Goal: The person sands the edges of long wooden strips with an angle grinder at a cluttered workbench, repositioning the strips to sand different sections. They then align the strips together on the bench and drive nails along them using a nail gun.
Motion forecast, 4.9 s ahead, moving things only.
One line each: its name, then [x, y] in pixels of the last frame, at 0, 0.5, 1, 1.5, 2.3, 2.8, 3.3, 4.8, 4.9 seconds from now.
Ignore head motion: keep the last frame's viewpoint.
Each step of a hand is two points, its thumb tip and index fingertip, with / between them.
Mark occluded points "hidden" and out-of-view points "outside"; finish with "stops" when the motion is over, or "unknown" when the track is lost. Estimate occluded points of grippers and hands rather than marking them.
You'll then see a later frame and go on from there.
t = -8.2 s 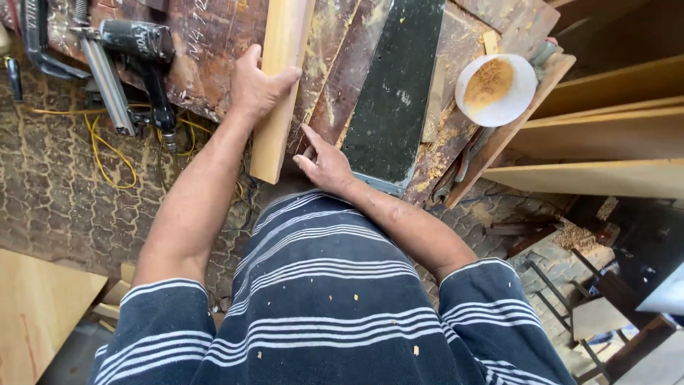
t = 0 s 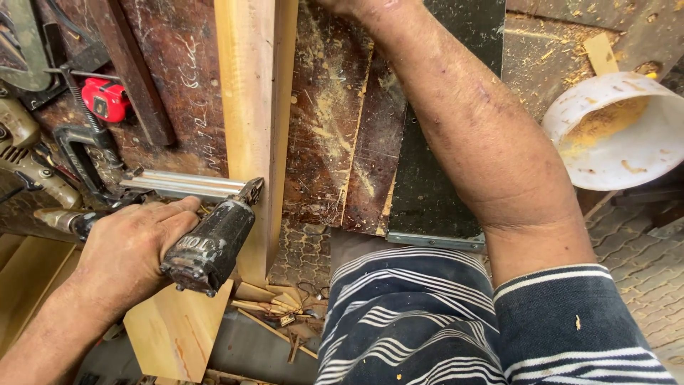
tapered yellow wooden strip: hidden [251, 96] [245, 86] [254, 57] [236, 10] [243, 12] [247, 7] [257, 8] [256, 8]
tapered wooden strip with pinkish edge: hidden [283, 96] [283, 91] [294, 56] outside outside outside outside outside
black pneumatic nail gun: [203, 230] [176, 217] [77, 22] [146, 48] [159, 22] stops
left hand: [186, 242]/[191, 220] [169, 241]/[176, 192] [86, 62]/[79, 53] [159, 98]/[145, 77] [288, 115]/[245, 94] [290, 102]/[241, 92] [293, 101]/[246, 91] [297, 95]/[254, 82] [297, 97]/[255, 82]

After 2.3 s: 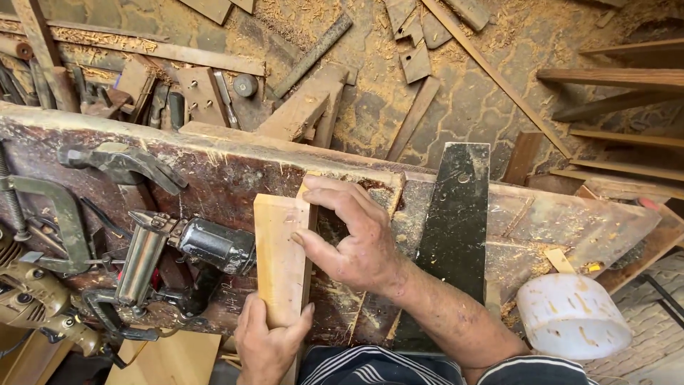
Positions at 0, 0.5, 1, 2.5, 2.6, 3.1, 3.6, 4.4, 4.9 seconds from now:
tapered yellow wooden strip: [280, 283] [285, 283] [289, 283] [295, 281] [295, 281] [295, 279] [302, 274] [312, 283] [310, 288]
tapered wooden strip with pinkish edge: [307, 276] [317, 278] [327, 280] [332, 275] [331, 275] [335, 275] [332, 232] [336, 280] [334, 283]
left hand: [311, 309]/[278, 298] [314, 304]/[276, 303] [315, 301]/[280, 303] [319, 298]/[287, 298] [318, 298]/[287, 298] [319, 296]/[288, 292] [329, 283]/[290, 260] [263, 304]/[241, 315] [226, 279]/[216, 286]
right hand: [300, 235]/[311, 193] [306, 233]/[322, 180] [305, 233]/[317, 192] [307, 235]/[331, 189] [307, 236]/[330, 189] [307, 235]/[329, 188] [307, 234]/[331, 208] [314, 235]/[353, 170] [311, 237]/[355, 173]

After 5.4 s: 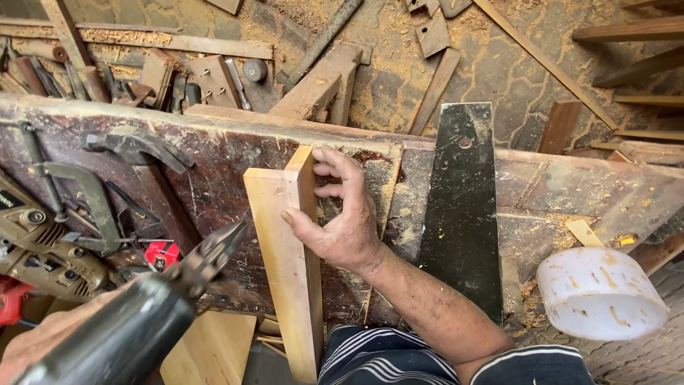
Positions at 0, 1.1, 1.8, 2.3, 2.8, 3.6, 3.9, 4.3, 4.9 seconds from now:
tapered yellow wooden strip: [283, 269] [297, 282] [253, 281] [268, 294] [290, 300] [285, 281] [287, 277] [290, 277] [298, 273]
tapered wooden strip with pinkish edge: [312, 265] [325, 281] [284, 276] [298, 294] [319, 293] [320, 271] [321, 269] [320, 266] [326, 262]
black pneumatic nail gun: [134, 321] [212, 275] [246, 359] [238, 348] [233, 313] [254, 303] stops
left hand: [144, 319]/[154, 275] [192, 321]/[194, 242] outside/[248, 373] [241, 384]/[232, 378] [261, 351]/[243, 358] [320, 357]/[321, 339] [323, 353]/[323, 334] [330, 354]/[328, 339] [312, 356]/[303, 337]
right hand: [289, 215]/[325, 151] [293, 214]/[328, 154] [308, 332]/[316, 313] [292, 363]/[321, 345] [332, 383]/[338, 363] [338, 380]/[350, 334] [329, 380]/[345, 340] [328, 372]/[342, 341] [333, 372]/[342, 341]

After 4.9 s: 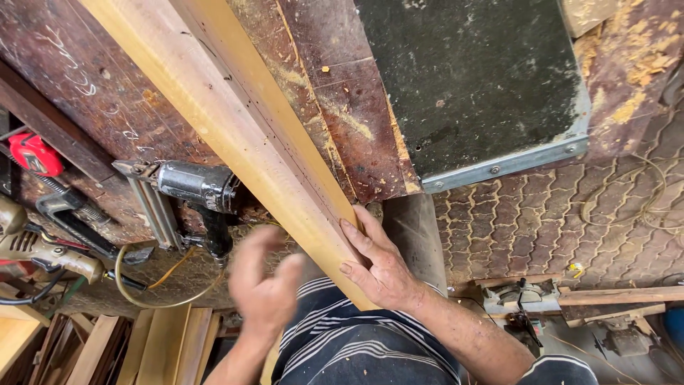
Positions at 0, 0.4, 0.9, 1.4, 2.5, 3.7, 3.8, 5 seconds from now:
tapered yellow wooden strip: [219, 128] [196, 112] [199, 104] [181, 108] [239, 129] [266, 149] [266, 149] [238, 139]
tapered wooden strip with pinkish edge: [264, 102] [246, 85] [247, 80] [227, 77] [291, 109] [301, 136] [301, 136] [283, 104]
black pneumatic nail gun: [190, 196] [182, 202] [210, 262] [210, 272] [282, 300] [259, 284] [242, 273] [243, 199]
left hand: [295, 250]/[277, 227] [207, 228]/[195, 217] [204, 313]/[211, 269] [204, 306]/[210, 240] [277, 323]/[284, 290] [265, 298]/[246, 253] [254, 282]/[232, 241] [362, 238]/[350, 207]
right hand: [344, 269]/[343, 221] [340, 266]/[340, 220] [340, 263]/[338, 216] [337, 264]/[332, 217] [381, 250]/[376, 199] [375, 254]/[392, 233] [379, 244]/[389, 237] [382, 244]/[393, 221]

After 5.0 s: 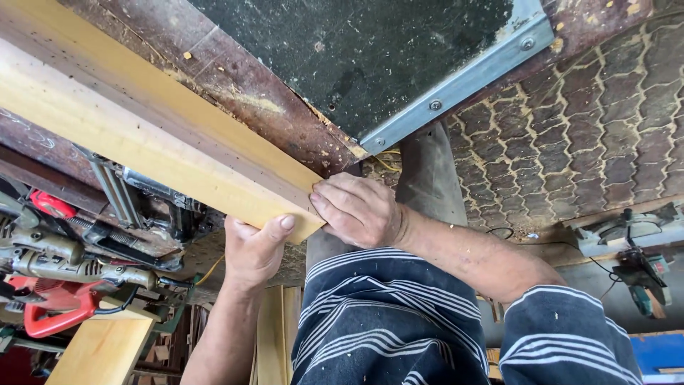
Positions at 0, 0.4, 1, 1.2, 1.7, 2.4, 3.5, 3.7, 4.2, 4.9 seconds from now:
tapered yellow wooden strip: [102, 134] [108, 134] [107, 127] [110, 121] [116, 103] [110, 101] [75, 81] [80, 86] [53, 49] outside
tapered wooden strip with pinkish edge: [144, 86] [149, 87] [151, 80] [156, 80] [160, 67] [155, 68] [125, 36] [131, 43] [108, 10] outside
black pneumatic nail gun: [155, 195] [155, 195] [155, 195] [151, 178] [249, 299] [269, 288] [225, 265] [230, 260] [161, 227] [53, 175]
left hand: [289, 218]/[282, 185] [289, 222]/[279, 177] [178, 227]/[134, 226] [182, 200]/[170, 196] [252, 319]/[228, 266] [272, 312]/[258, 261] [229, 288]/[219, 231] [234, 284]/[224, 235] [169, 269]/[158, 214] [95, 225]/[77, 172]
right hand: [318, 222]/[315, 197] [330, 221]/[321, 190] [332, 192]/[314, 175] [328, 186]/[313, 172] [332, 185]/[318, 166] [334, 183]/[317, 162] [338, 175]/[321, 156] stops

